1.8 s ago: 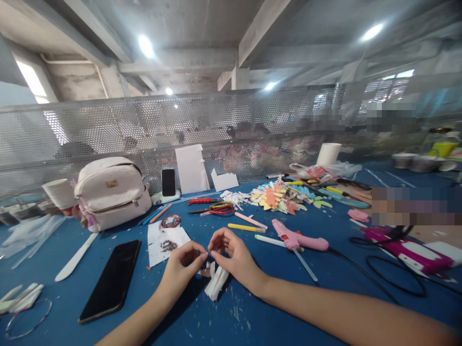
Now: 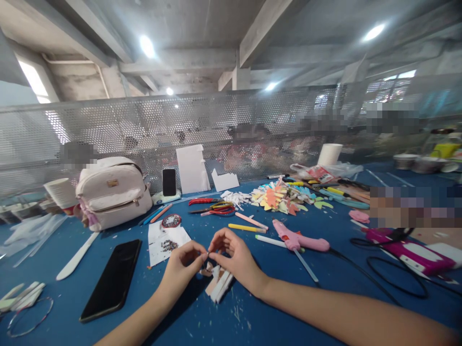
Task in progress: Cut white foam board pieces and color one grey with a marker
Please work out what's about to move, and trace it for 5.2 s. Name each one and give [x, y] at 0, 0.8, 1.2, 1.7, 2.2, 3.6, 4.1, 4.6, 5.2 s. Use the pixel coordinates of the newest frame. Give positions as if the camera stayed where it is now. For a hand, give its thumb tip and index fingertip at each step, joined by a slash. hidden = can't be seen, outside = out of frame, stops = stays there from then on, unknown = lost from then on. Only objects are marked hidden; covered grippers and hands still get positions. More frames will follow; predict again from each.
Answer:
right hand: [208, 254]/[214, 244] [209, 254]/[214, 245] [209, 255]/[214, 245] [217, 239]/[215, 242] [218, 240]/[216, 242] [236, 264]/[237, 272] [221, 249]/[216, 246] [212, 257]/[213, 259] [214, 261]/[214, 260]

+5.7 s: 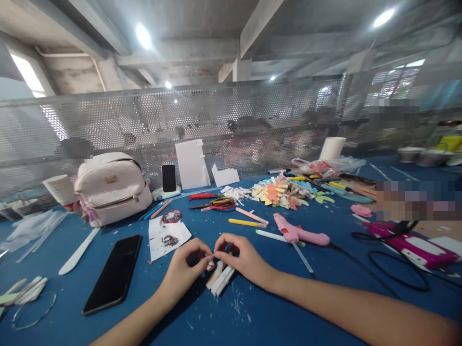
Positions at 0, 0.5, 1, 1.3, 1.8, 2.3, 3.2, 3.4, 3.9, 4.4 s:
right hand: [214, 253]/[215, 254] [216, 255]/[218, 258] [215, 253]/[217, 255] [216, 252]/[217, 256] [216, 250]/[219, 256] [215, 253]/[217, 255] [219, 242]/[216, 248] [217, 244]/[215, 248] [216, 251]/[215, 249] [217, 247]/[218, 246]

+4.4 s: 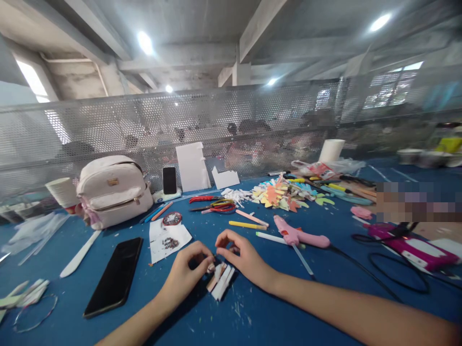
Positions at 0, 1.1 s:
small white foam ornament on a string: [219, 280] [214, 270]
left hand: [213, 256]/[213, 264] [204, 233]/[204, 244]
right hand: [217, 249]/[218, 248] [225, 239]/[222, 243]

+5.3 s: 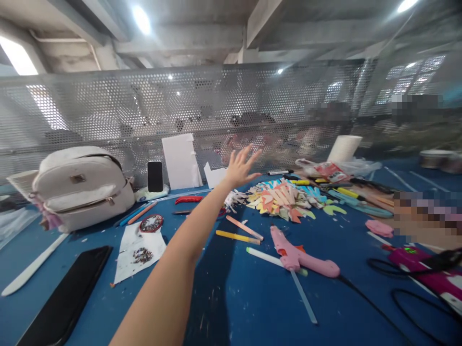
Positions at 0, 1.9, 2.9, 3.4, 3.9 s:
notched white foam board piece: [216, 176] [143, 316] [136, 313] [131, 258] [126, 262]
red utility knife: [189, 199] [189, 199] [188, 193] [200, 186] [217, 177]
left hand: [257, 170]/[258, 156] outside/[105, 320] outside/[101, 312] [73, 266]/[102, 292] [80, 271]/[93, 286]

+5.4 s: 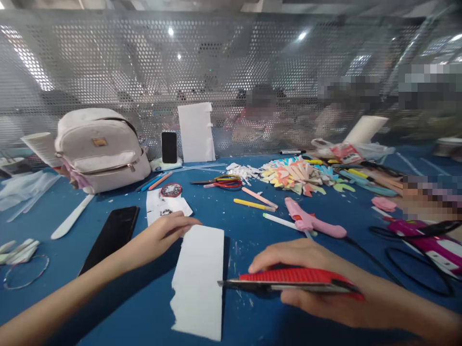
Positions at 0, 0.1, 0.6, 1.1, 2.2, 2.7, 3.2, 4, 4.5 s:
notched white foam board piece: [199, 281] [197, 283] [216, 278] [211, 273] [220, 276] [218, 276] [219, 277] [229, 280] [231, 280]
red utility knife: [296, 281] [291, 282] [279, 302] hidden [252, 279] [242, 310] [241, 319] outside hidden
left hand: [191, 225]/[203, 226] [193, 223]/[206, 226] [236, 230]/[252, 233] [174, 332]/[174, 320] [183, 317]/[198, 255] [195, 330]/[200, 245] [195, 329]/[201, 249] [196, 322]/[204, 257] [196, 320]/[204, 257]
right hand: [279, 297]/[252, 278] [280, 307]/[249, 286] [271, 333]/[248, 307] unknown

